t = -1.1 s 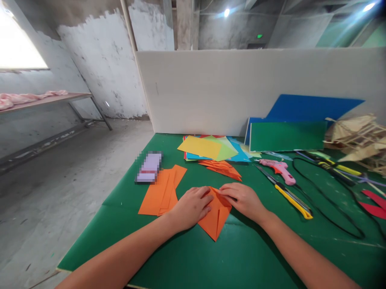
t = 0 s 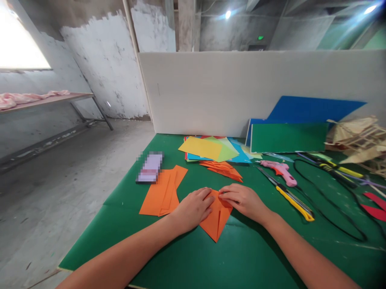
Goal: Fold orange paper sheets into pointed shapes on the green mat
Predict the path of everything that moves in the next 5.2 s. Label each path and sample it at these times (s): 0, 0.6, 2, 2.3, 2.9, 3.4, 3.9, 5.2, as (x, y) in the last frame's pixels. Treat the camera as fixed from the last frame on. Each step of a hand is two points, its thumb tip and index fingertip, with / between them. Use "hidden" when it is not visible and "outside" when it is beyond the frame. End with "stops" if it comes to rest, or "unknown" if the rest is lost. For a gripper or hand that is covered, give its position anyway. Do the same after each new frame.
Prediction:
left hand: (213, 208)/(215, 200) (213, 208)/(217, 195) (212, 208)/(218, 198) (212, 208)/(218, 197) (211, 207)/(208, 187) (211, 207)/(214, 193) (210, 207)/(219, 198) (211, 208)/(222, 199)
right hand: (225, 198)/(219, 199) (225, 198)/(218, 200) (231, 198)/(221, 203) (230, 198)/(220, 204) (228, 199)/(220, 204) (230, 199)/(219, 202) (231, 197)/(222, 204) (232, 194)/(217, 196)

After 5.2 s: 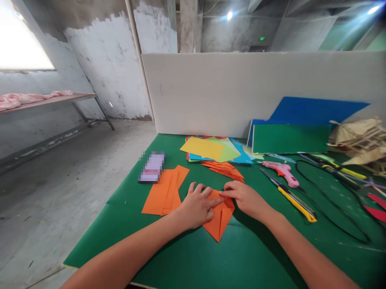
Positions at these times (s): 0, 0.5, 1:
left hand: (213, 207)/(224, 199) (212, 208)/(224, 199) (212, 208)/(218, 193)
right hand: (235, 194)/(219, 195) (238, 192)/(231, 196) (226, 196)/(224, 187)

